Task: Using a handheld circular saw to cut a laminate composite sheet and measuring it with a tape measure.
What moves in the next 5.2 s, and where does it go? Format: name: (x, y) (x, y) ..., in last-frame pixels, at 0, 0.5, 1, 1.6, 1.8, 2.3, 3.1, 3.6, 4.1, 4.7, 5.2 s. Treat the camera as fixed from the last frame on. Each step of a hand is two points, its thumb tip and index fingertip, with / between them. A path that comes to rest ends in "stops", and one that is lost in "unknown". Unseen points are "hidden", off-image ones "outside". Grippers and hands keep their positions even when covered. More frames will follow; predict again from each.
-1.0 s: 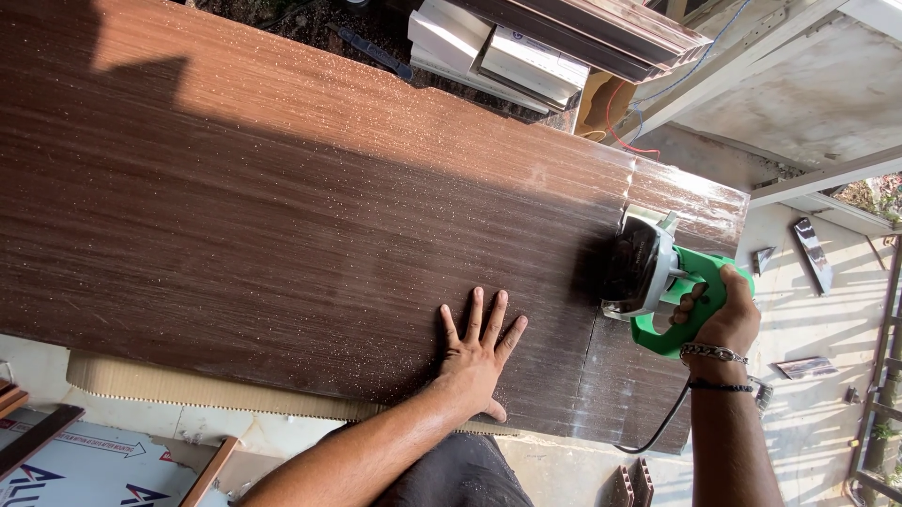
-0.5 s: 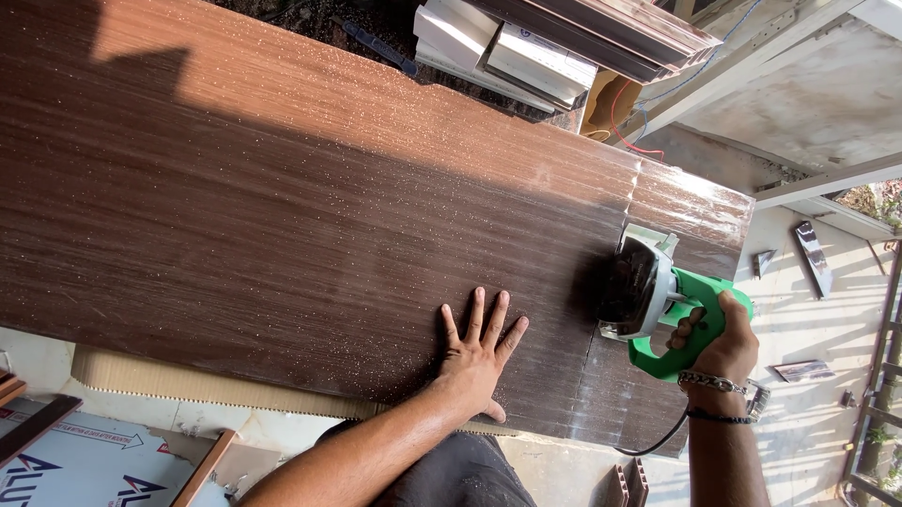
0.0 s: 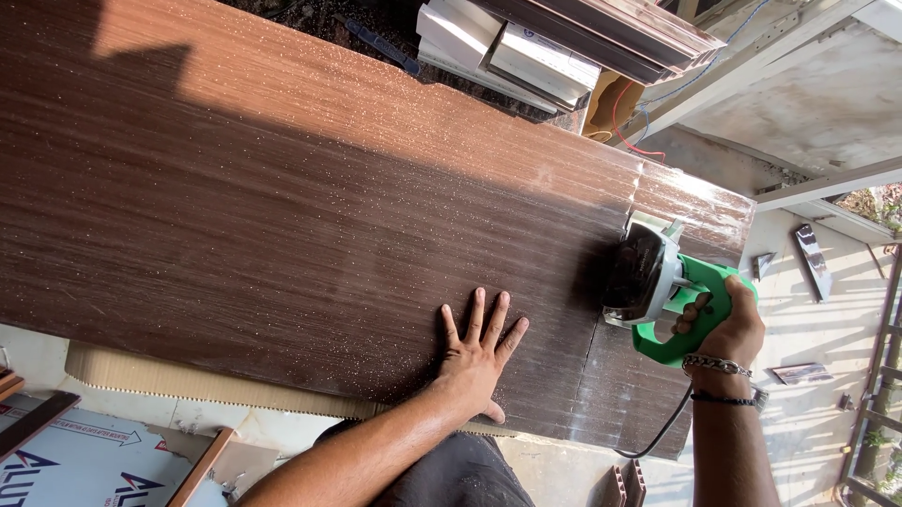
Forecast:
green handheld circular saw: (668, 286) (671, 277) (673, 265) (676, 253) (677, 250) (679, 242) (682, 228) (685, 223) (686, 214) (689, 204) (690, 193)
right hand: (734, 280)/(713, 290) (738, 267)/(717, 278) (739, 256)/(718, 264) (741, 242)/(720, 252) (743, 238)/(719, 250) (746, 229)/(724, 240) (750, 213)/(728, 228) (753, 207)/(733, 222) (759, 197)/(734, 216) (764, 187)/(741, 202) (762, 170)/(739, 189)

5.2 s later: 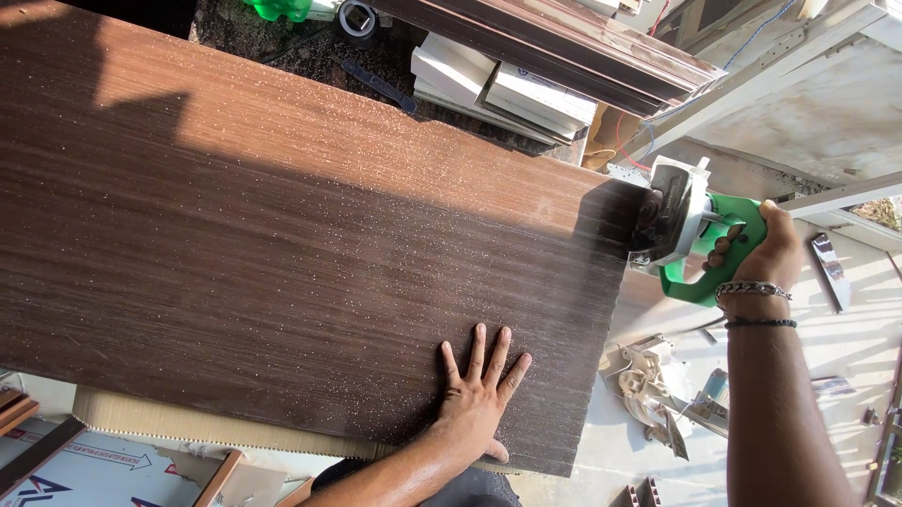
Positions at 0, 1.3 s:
green handheld circular saw: (693, 227) (724, 365)
left hand: (503, 468)/(525, 353) (496, 486)/(511, 364)
right hand: (768, 203)/(745, 222) (788, 372)/(765, 377)

